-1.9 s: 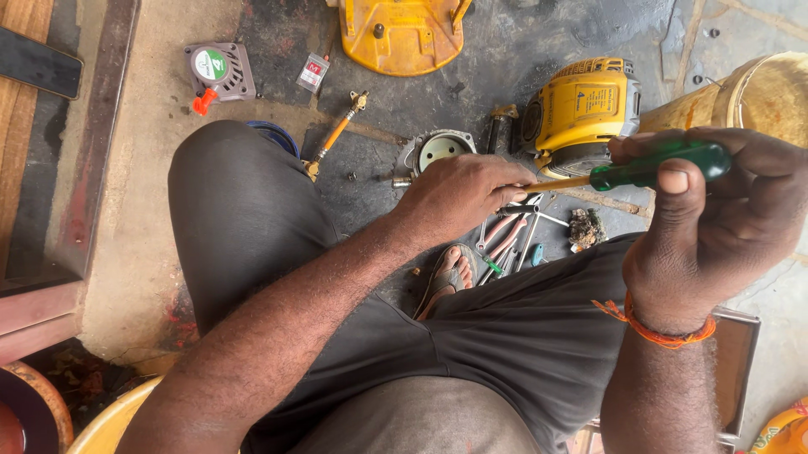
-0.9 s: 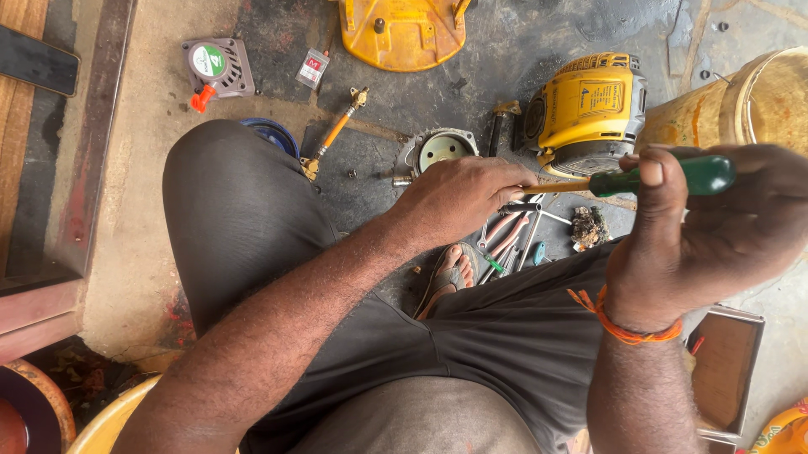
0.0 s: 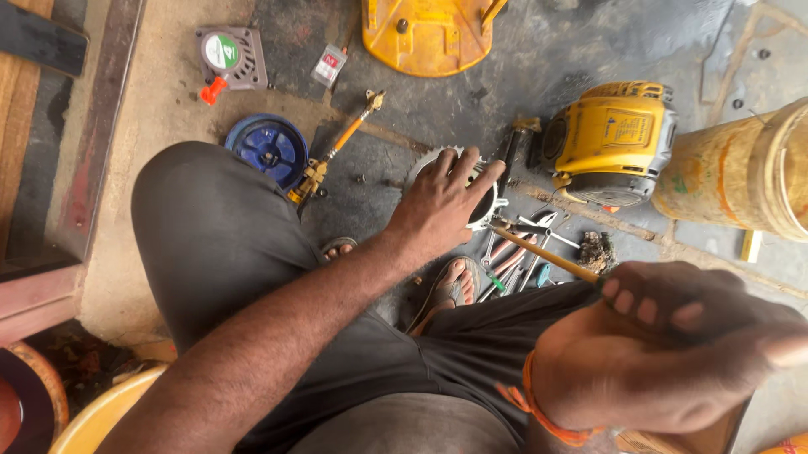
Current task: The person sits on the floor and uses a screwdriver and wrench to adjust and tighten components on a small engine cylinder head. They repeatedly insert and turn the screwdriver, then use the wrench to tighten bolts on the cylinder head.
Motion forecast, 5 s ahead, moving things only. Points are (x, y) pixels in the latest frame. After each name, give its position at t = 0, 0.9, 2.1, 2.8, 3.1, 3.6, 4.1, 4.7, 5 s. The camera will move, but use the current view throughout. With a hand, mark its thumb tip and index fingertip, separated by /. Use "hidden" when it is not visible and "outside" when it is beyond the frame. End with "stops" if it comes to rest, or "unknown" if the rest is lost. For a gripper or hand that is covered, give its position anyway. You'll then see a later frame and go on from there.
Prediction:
green-handled screwdriver: (593, 277) (584, 270) (785, 342) (646, 348) (652, 343) (609, 311) (564, 277) stops
round silver engine housing: (461, 192) (464, 187) (470, 196) (479, 200) stops
left hand: (455, 219)/(495, 164) (455, 223)/(498, 173) (468, 222)/(499, 150) (428, 143)/(414, 120) (404, 140)/(390, 139) (419, 146)/(403, 129) (462, 128)/(431, 110) (474, 127)/(442, 109) (475, 132)/(445, 108)
right hand: (767, 360)/(667, 328) (766, 367)/(648, 374) outside (582, 231)/(574, 237) (557, 246)/(577, 239) (466, 316)/(483, 306) (486, 328)/(502, 323) (513, 320)/(528, 320) (533, 317)/(547, 319)

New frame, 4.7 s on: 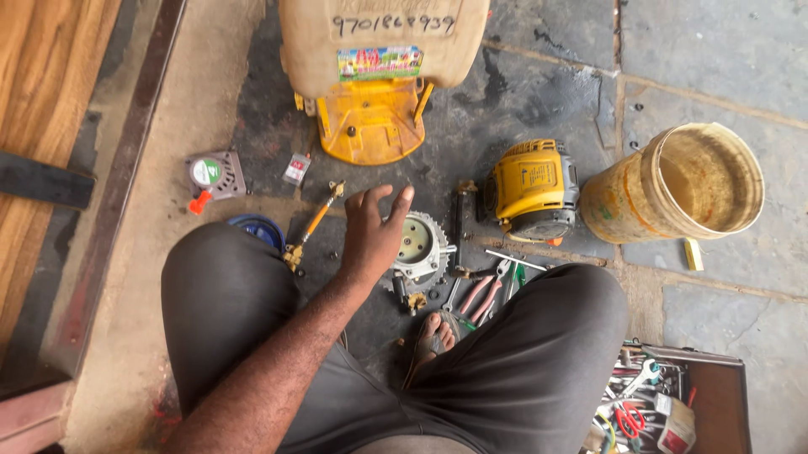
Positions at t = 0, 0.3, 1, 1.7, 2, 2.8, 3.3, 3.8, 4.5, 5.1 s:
dark metal impact driver: hidden hidden (696, 267) (482, 268) (480, 266) (462, 272) (461, 273) (463, 267) (456, 272) (447, 260)
left hand: (411, 198)/(387, 189) (414, 201)/(389, 188) (459, 226)/(452, 203) (468, 282)/(480, 254) (466, 280)/(478, 252) (434, 266)/(445, 214) (429, 258)/(432, 206) (423, 270)/(433, 207) (424, 278)/(421, 205) (427, 279)/(418, 213)
right hand: (505, 373)/(518, 370) (522, 365)/(535, 364) (705, 284)/(717, 292) (471, 264)/(500, 246) (469, 259)/(499, 247) (452, 259)/(483, 263) (456, 284)/(490, 266) (478, 277)/(490, 265) (498, 247)/(491, 260) (498, 253)/(483, 276)

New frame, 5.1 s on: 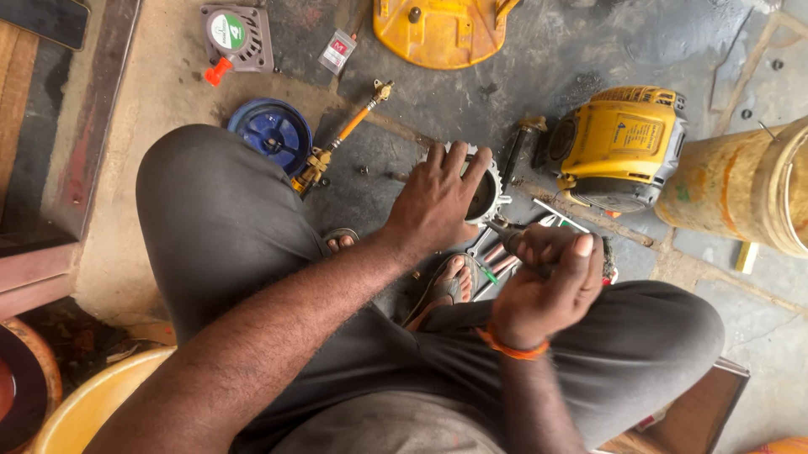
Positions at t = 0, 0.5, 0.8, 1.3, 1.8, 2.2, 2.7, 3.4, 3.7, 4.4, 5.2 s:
dark metal impact driver: (530, 245) (549, 243) (535, 248) (580, 236) (741, 317) hidden hidden hidden hidden hidden (517, 304)
silver open-ended wrench: (481, 245) (481, 245) (481, 245) (481, 245) (481, 245) (481, 245) (481, 245) hidden hidden (527, 264) (458, 252)
round silver engine housing: (470, 193) (467, 193) (470, 195) (475, 203) (478, 206) (478, 206) (478, 206) (478, 206) (481, 206) (477, 206) (483, 200)
left hand: (467, 225)/(481, 148) (470, 223)/(490, 141) (467, 223)/(486, 146) (470, 227)/(492, 143) (487, 229)/(488, 134) (464, 130)/(424, 83) (422, 125)/(395, 95) (436, 131)/(405, 103) (475, 228)/(472, 126) (448, 213)/(515, 146) (454, 209)/(506, 141)
right hand: (583, 240)/(551, 258) (616, 243)/(570, 246) (584, 247)/(552, 248) (680, 232)/(624, 242) (774, 303)/(765, 295) (507, 297)/(503, 294) (475, 238)/(469, 237) (481, 232)/(471, 234) (522, 307)/(507, 306) (534, 299)/(523, 270) (457, 252)/(445, 249)

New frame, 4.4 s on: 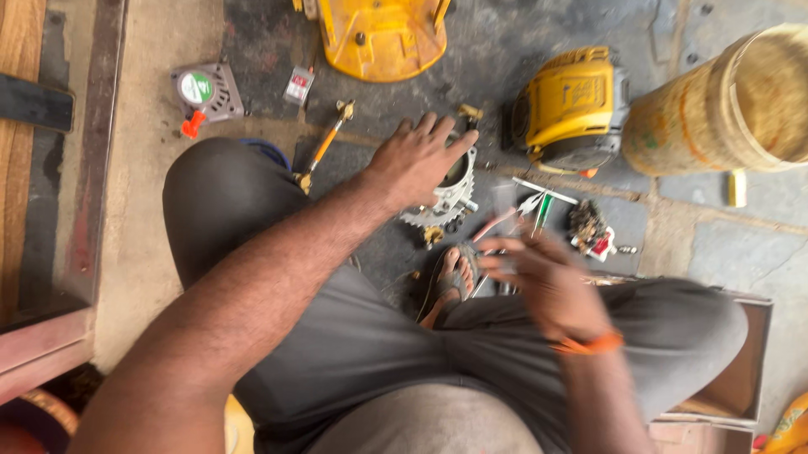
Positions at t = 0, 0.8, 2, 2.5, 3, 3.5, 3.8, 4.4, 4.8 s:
silver open-ended wrench: (505, 227) (442, 234) (452, 232) (481, 224) (482, 214) (471, 215) (467, 209) (462, 204) (485, 206)
round silver engine housing: (442, 180) (447, 174) (442, 174) (445, 174) (448, 175) (447, 161) (446, 159) (449, 154) (454, 164)
left hand: (428, 204)/(472, 127) (433, 200)/(463, 124) (461, 203)/(472, 159) (457, 214)/(470, 172) (478, 171)/(467, 122) (483, 178)/(455, 116) (467, 170)/(461, 119) (464, 170)/(461, 125) (470, 180)/(474, 133)
right hand: (522, 260)/(505, 235) (443, 236)/(432, 236) (462, 218)/(445, 250) (463, 215)/(472, 251) (484, 213)/(470, 224) (471, 200)/(458, 208) (464, 202)/(453, 207) (470, 190)/(467, 223) (475, 201)/(471, 203)

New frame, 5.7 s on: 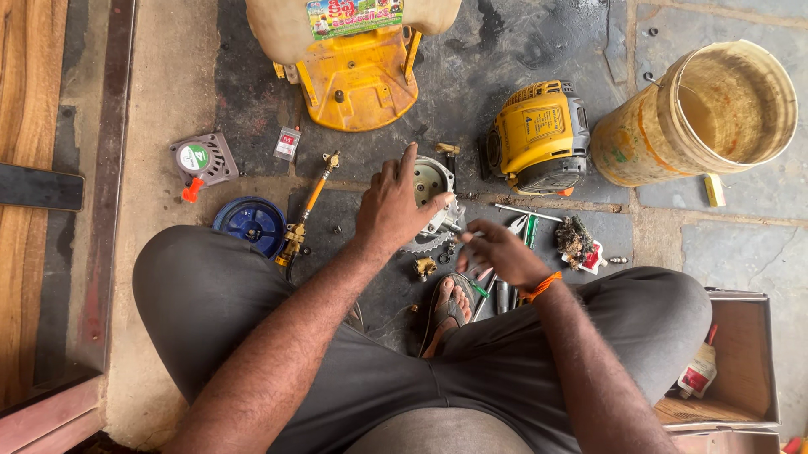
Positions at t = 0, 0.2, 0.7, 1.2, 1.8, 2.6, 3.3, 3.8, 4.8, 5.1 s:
silver open-ended wrench: (465, 237) (456, 248) (455, 241) (494, 203) (433, 247) (428, 247) (502, 208) (415, 259) (416, 267) (403, 258)
left hand: (454, 201)/(408, 143) (451, 211)/(407, 143) (444, 220)/(419, 142) (446, 214)/(424, 137) (449, 212)/(416, 137) (444, 221)/(420, 137) (445, 219)/(420, 138) stops
right hand: (467, 232)/(462, 242) (455, 235)/(451, 242) (455, 231)/(445, 238) (496, 206)/(491, 207) (440, 231)/(431, 234) (440, 233)/(429, 232) (504, 233)/(491, 232) (420, 256)/(409, 255) (421, 256)/(412, 255) (414, 250)/(407, 247)

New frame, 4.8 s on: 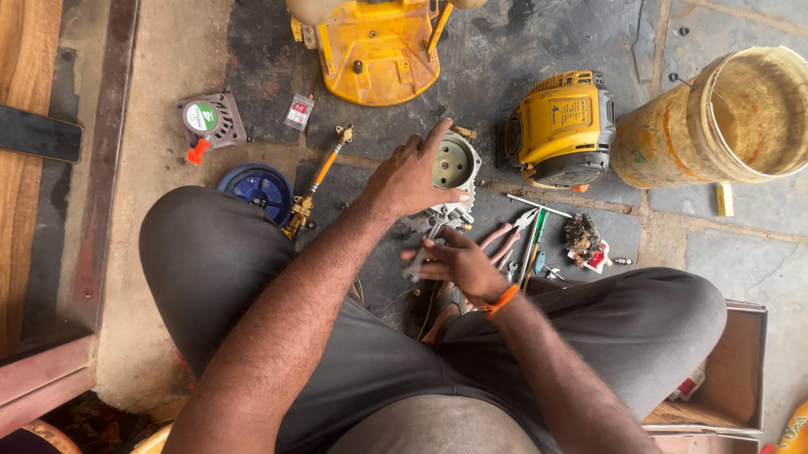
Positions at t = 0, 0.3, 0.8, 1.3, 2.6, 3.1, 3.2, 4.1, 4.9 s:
silver open-ended wrench: (425, 250) (413, 240) (407, 230) (528, 197) hidden hidden hidden hidden hidden
left hand: (463, 199)/(443, 116) (462, 199)/(443, 116) (463, 202)/(442, 118) (463, 197)/(431, 115) (416, 166)/(385, 155) (417, 162)/(387, 153) (418, 163)/(389, 154) (421, 167)/(392, 159) (423, 172)/(395, 165)
right hand: (432, 239)/(422, 237) (425, 232)/(418, 229) (427, 221)/(405, 225) (523, 197)/(518, 201) (441, 218)/(461, 214) (444, 217)/(455, 208) (442, 221)/(461, 207) stops

